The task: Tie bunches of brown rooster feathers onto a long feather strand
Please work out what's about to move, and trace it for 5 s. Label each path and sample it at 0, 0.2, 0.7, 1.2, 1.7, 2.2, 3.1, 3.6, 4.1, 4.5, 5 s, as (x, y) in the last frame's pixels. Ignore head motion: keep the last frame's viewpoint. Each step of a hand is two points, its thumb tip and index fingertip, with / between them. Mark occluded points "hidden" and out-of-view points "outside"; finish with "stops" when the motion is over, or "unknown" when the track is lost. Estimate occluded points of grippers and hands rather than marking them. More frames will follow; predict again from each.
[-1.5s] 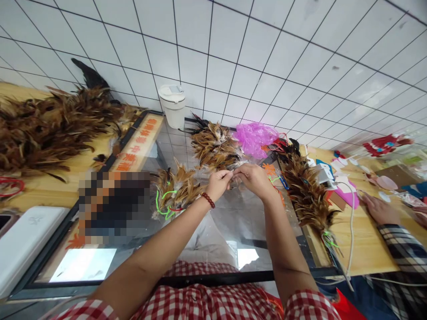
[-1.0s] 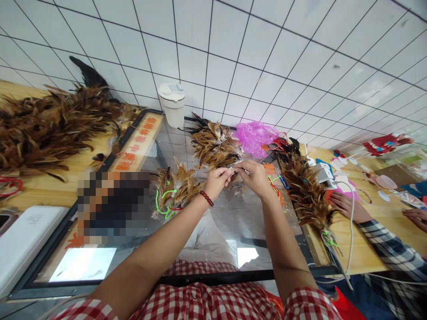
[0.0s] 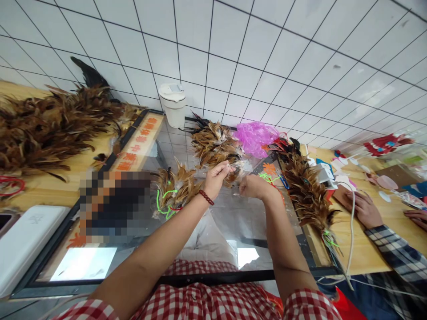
thin white string: (236, 180) (233, 176) (229, 170) (230, 167) (234, 169) (232, 171) (233, 170) (235, 179) (235, 172) (232, 168) (238, 173)
right hand: (245, 193)/(243, 195) (238, 185)/(237, 186) (230, 175)/(230, 177) (232, 167)/(231, 166) (235, 165)/(232, 165) (233, 170)/(227, 167) (235, 175)/(234, 176) (241, 183)/(236, 186) (238, 170)/(231, 162) (238, 171)/(226, 165) (239, 165)/(235, 165)

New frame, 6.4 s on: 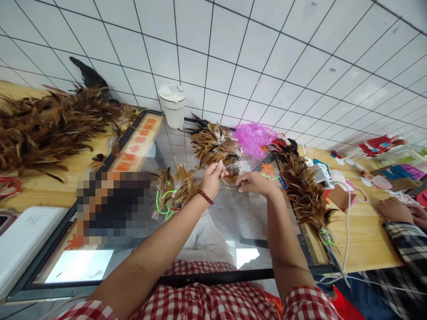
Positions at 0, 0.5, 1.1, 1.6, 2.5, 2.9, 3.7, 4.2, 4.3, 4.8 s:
small bunch of brown feathers: (228, 172) (228, 172) (233, 174) (228, 174) (234, 174) (236, 177) (231, 176) (234, 178) (235, 179) (232, 176)
thin white string: (230, 185) (234, 180) (238, 169) (232, 171) (236, 168) (236, 172) (236, 180) stops
left hand: (223, 162)/(224, 170) (225, 163)/(225, 171) (231, 169)/(231, 176) (225, 164)/(226, 172) (234, 170)/(233, 177) (236, 172)/(235, 179) (229, 167)/(228, 174) (234, 171)/(233, 178) (236, 173)/(235, 180) (231, 168)/(230, 175)
right hand: (242, 189)/(238, 187) (242, 182)/(243, 183) (241, 169)/(240, 162) (235, 173)/(236, 175) (238, 168)/(234, 166) (235, 170)/(235, 173) (251, 180)/(244, 179) (242, 176)/(237, 178) (240, 174)/(235, 176) (239, 176)/(236, 173)

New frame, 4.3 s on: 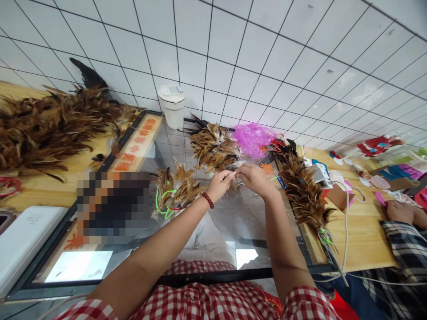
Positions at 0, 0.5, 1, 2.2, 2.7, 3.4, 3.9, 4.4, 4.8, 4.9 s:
right hand: (239, 174)/(234, 176) (238, 176)/(235, 173) (236, 180)/(235, 182) (247, 184)/(244, 187) (238, 178)/(235, 180) (239, 172)/(237, 174) (236, 169)/(231, 164) (231, 177)/(224, 162) (233, 172)/(230, 160) (233, 172)/(229, 163)

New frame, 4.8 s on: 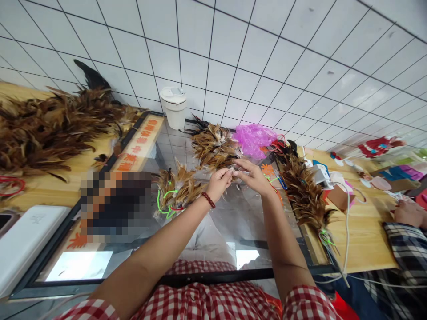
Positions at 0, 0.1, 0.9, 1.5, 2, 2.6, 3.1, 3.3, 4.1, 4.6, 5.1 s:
small bunch of brown feathers: (233, 176) (234, 176) (234, 178) (234, 178) (236, 182) (235, 185) (228, 178) (228, 174) (230, 176) (232, 180) (231, 181)
thin white string: (236, 179) (236, 179) (241, 174) (241, 176) (239, 174) (239, 174) (236, 168) (234, 172) (235, 180) (235, 176) (235, 173)
right hand: (235, 173)/(231, 161) (234, 173)/(230, 164) (245, 167)/(247, 172) (244, 170)/(243, 173) (246, 164)/(244, 169) (236, 173)/(236, 177) (245, 172)/(241, 170) (245, 176)/(238, 176) (246, 180)/(240, 183) (238, 176)/(233, 177) (238, 173)/(234, 175)

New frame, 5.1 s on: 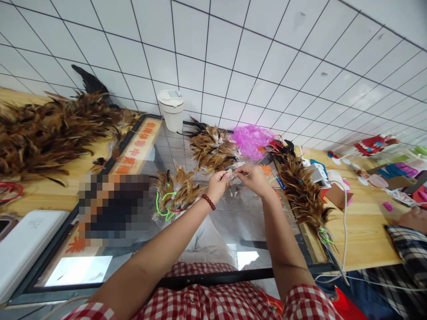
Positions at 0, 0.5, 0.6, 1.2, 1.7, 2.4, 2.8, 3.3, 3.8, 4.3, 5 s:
thin white string: (233, 174) (231, 173) (231, 174) (233, 175) (231, 188) (234, 186) (229, 188) (231, 184) (231, 186) stops
left hand: (232, 173)/(233, 177) (232, 172)/(232, 175) (232, 172)/(232, 176) (226, 166)/(227, 170) (231, 168)/(231, 174) stops
right hand: (236, 174)/(232, 176) (231, 174)/(229, 173) (231, 174)/(230, 175) (241, 175)/(240, 178) (228, 172)/(229, 175) (233, 168)/(233, 168) (226, 174)/(226, 173) (232, 174)/(235, 173) (232, 173)/(233, 174) (230, 170)/(230, 171) (230, 173)/(226, 163)

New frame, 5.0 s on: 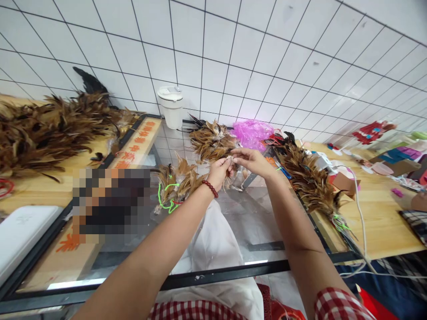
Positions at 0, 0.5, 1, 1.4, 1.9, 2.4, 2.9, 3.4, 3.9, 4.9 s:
thin white string: (234, 176) (238, 176) (240, 180) (235, 177) (235, 176) (235, 169) (230, 174) (226, 161) stops
right hand: (233, 161)/(229, 152) (234, 159)/(236, 162) (250, 173)/(253, 175) (236, 166)/(239, 169) (233, 159)/(235, 156) (234, 160)/(235, 161) (237, 184)/(237, 186) (230, 162)/(224, 162) (230, 155)/(230, 155) (232, 164)/(224, 153)

